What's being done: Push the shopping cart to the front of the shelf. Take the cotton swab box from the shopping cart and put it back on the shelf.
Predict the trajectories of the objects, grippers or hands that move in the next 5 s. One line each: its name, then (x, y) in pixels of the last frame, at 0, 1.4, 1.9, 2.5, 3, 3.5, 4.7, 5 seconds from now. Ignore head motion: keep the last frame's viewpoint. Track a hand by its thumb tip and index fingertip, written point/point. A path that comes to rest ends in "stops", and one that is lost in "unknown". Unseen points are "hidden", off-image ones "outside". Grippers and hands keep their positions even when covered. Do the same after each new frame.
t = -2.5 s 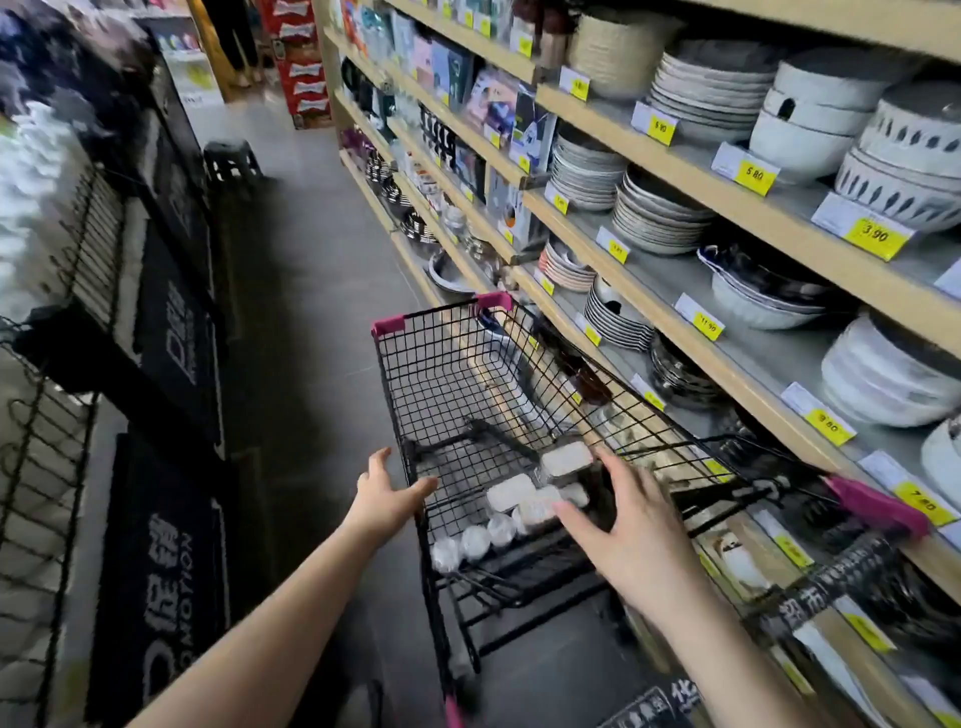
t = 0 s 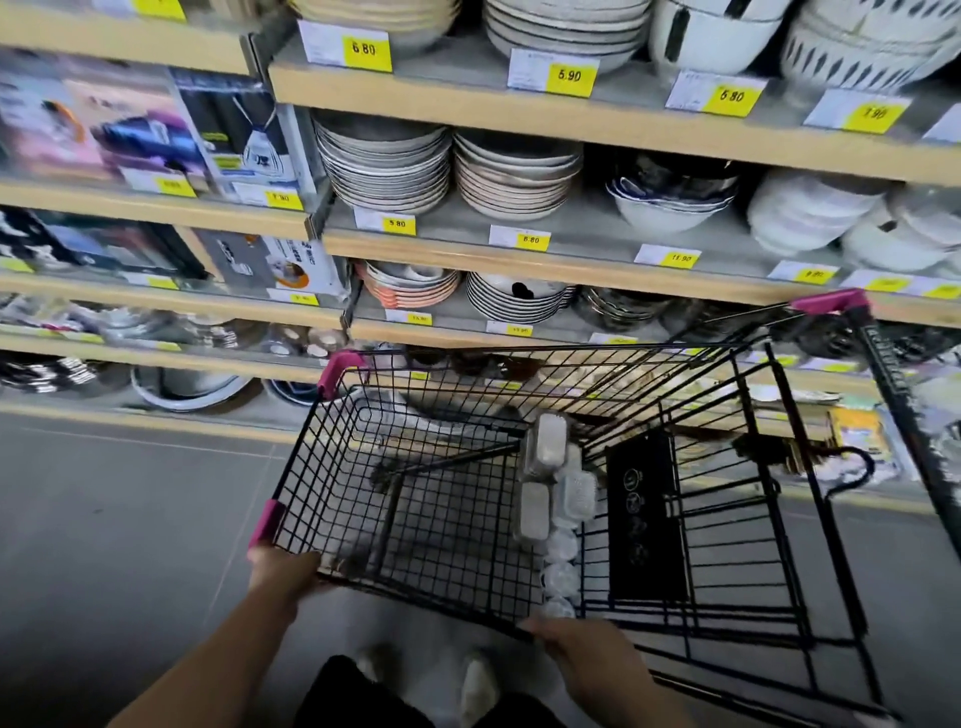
black wire shopping cart with pink corners: (556, 488) (505, 491) stops
clear cotton swab box with blue label: (547, 444) (547, 444) (536, 451) (533, 457) (507, 457) (432, 441) (407, 434) (408, 412)
clear cotton swab box with blue label: hidden hidden hidden hidden hidden (525, 435) (519, 434) (508, 411)
left hand: (309, 568)/(267, 556) (501, 414)/(483, 380) (519, 428)/(511, 400) (535, 426)/(529, 400) (502, 445)/(521, 398) (443, 436)/(443, 399) (412, 432)/(407, 396) (411, 413)/(407, 369)
right hand: (535, 630)/(501, 607) (534, 442)/(572, 430) (511, 432)/(562, 419) (521, 447)/(557, 422) (514, 450)/(525, 408) (516, 445)/(548, 435) (501, 448)/(538, 439) (502, 419)/(528, 404)

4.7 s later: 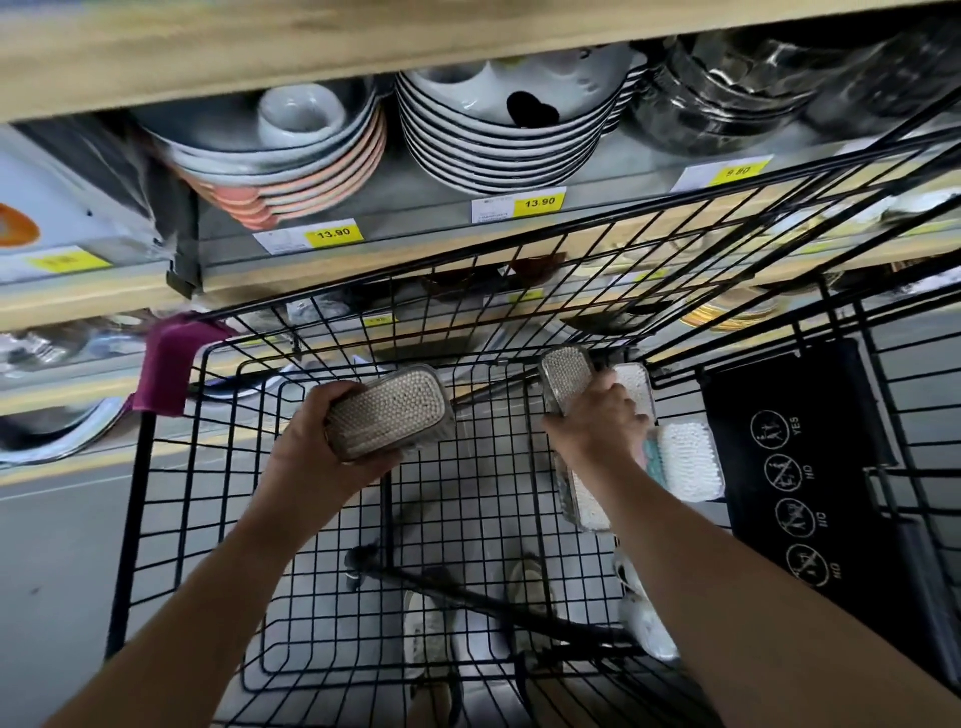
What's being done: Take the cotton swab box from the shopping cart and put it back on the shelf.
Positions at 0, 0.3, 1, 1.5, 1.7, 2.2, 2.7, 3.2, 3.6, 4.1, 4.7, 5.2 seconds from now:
clear cotton swab box with blue label: (389, 414) (363, 400) hidden hidden hidden hidden hidden hidden hidden hidden hidden hidden
left hand: (396, 463)/(364, 398) (381, 460)/(339, 373) unknown
right hand: (547, 414)/(601, 382) (560, 399)/(591, 347) unknown

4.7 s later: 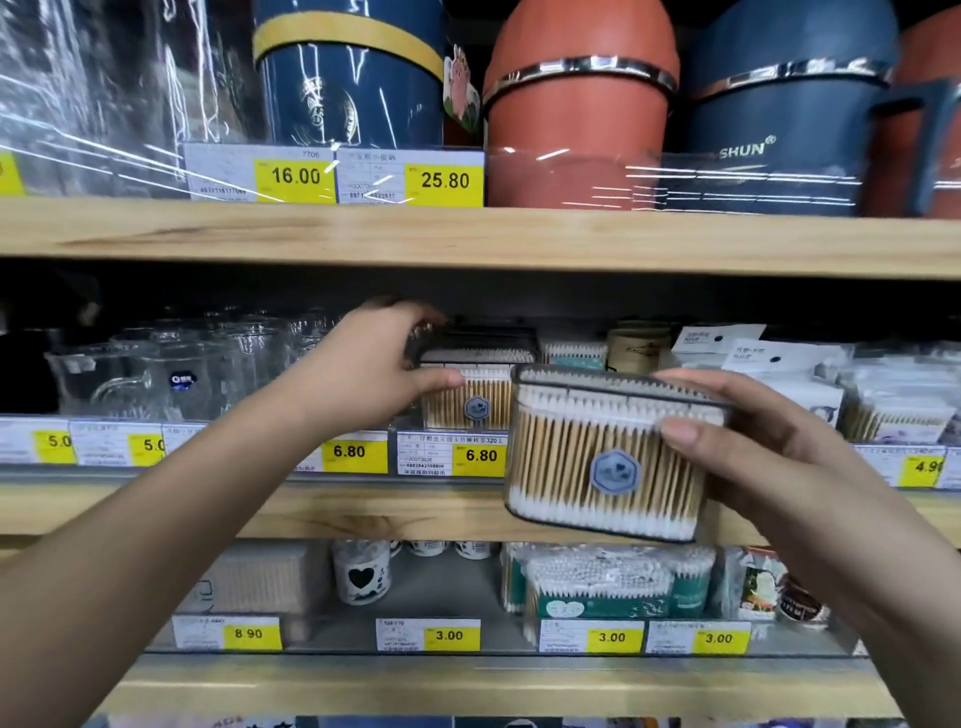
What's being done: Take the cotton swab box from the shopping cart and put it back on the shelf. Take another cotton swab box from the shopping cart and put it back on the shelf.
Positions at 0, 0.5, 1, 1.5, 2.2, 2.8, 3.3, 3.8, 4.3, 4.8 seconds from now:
clear cotton swab box with blue label: (473, 392) (472, 356) (472, 356) (472, 356) (472, 356) (472, 356) hidden hidden hidden hidden
clear cotton swab box with blue label: (613, 455) (509, 365) (486, 377) (480, 376) (470, 400) (481, 396) stops
left hand: (463, 380)/(444, 321) (362, 377)/(362, 315) (343, 382)/(343, 318) (363, 382)/(363, 324) (371, 382)/(367, 328) (525, 405)/(506, 333) unknown
right hand: (704, 464)/(647, 373) (546, 343)/(540, 315) (518, 352)/(520, 324) (510, 362)/(515, 321) (504, 408)/(513, 360) (674, 401)/(660, 350) outside unknown

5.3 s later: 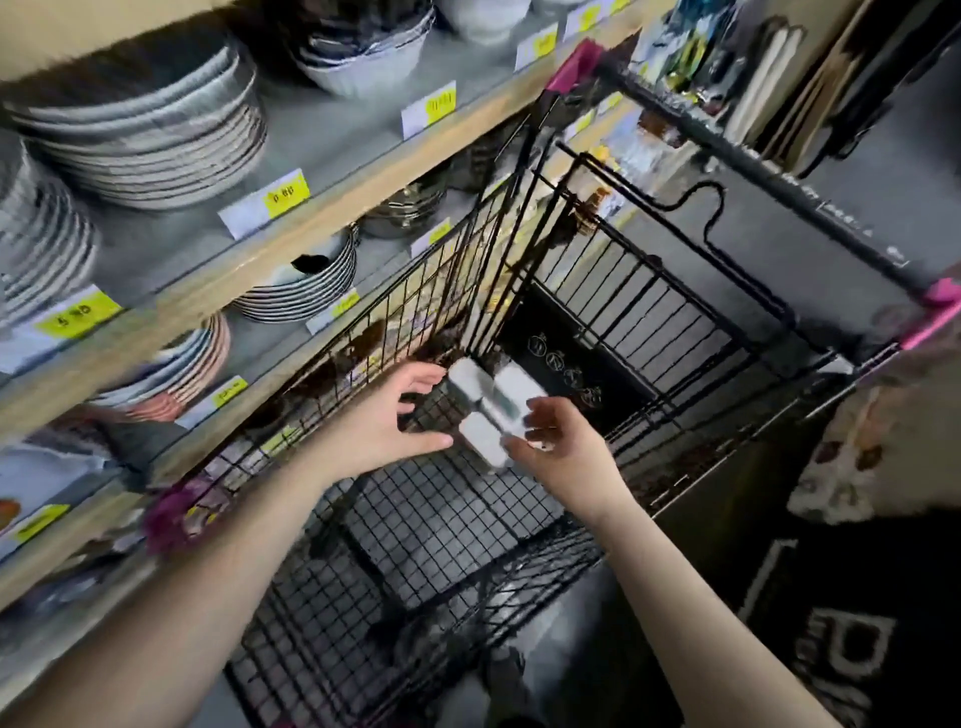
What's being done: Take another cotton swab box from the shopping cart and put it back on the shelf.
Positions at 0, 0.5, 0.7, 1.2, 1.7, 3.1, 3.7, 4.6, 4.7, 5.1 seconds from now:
clear cotton swab box with blue label: (483, 441) (483, 441) (482, 439) (461, 420) (405, 250) hidden hidden hidden hidden hidden
left hand: (453, 447)/(446, 372) (462, 451)/(460, 403) (465, 452)/(461, 407) (450, 442)/(434, 413) (392, 284)/(343, 253) unknown
right hand: (502, 439)/(525, 410) (494, 466)/(527, 456) (483, 471)/(517, 461) (460, 435)/(487, 421) (418, 275)/(454, 249) unknown

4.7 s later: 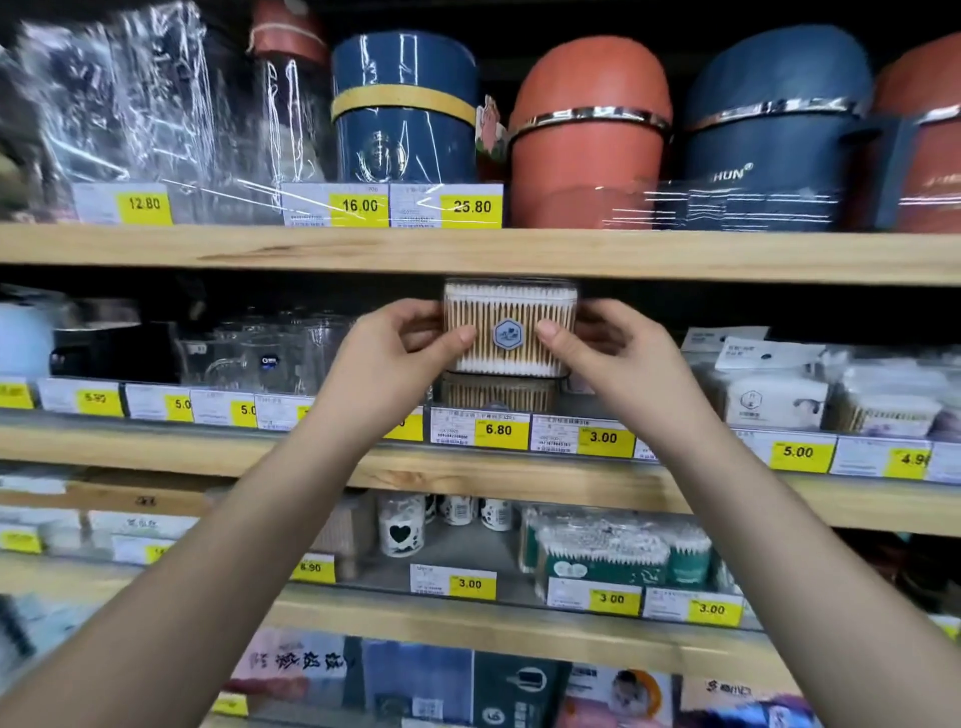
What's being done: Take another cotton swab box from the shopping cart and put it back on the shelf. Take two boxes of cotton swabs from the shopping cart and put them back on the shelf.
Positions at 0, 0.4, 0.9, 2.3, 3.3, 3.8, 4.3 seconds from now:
left hand: (466, 335)/(455, 314) (468, 329)/(454, 307) (466, 330)/(449, 309) (472, 335)/(457, 317) (479, 338)/(456, 288) (913, 554)/(874, 450) unknown
right hand: (540, 326)/(552, 308) (537, 324)/(561, 298) (535, 323)/(556, 303) (529, 319)/(549, 308) (609, 349)/(621, 312) outside unknown

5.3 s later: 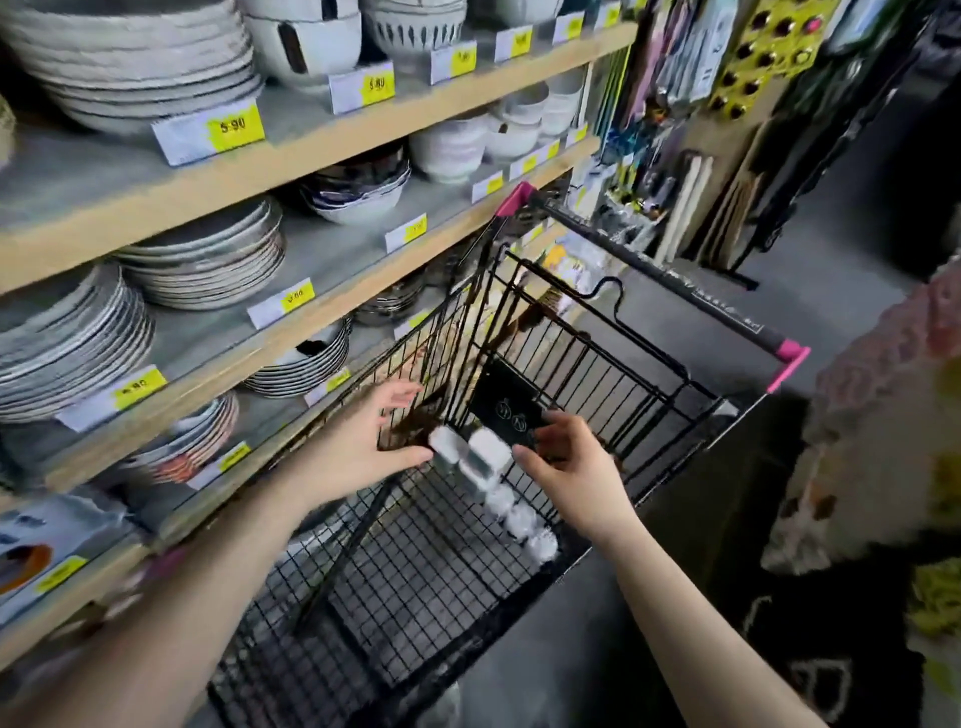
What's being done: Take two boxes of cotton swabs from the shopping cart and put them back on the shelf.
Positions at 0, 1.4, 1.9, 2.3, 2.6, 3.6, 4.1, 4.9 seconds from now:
cotton swab box with teal and pink label: (446, 446) (447, 451) (435, 438) (407, 381) (306, 264) hidden hidden hidden
cotton swab box with teal and pink label: (486, 453) (481, 454) (486, 429) (490, 352) (475, 270) hidden hidden hidden
left hand: (435, 459)/(426, 386) (421, 452)/(451, 423) (437, 452)/(429, 423) (413, 398)/(395, 360) (319, 288)/(276, 221) unknown
right hand: (513, 446)/(542, 413) (477, 461)/(496, 444) (479, 436)/(502, 419) (493, 366)/(510, 337) (491, 273)/(497, 234) unknown

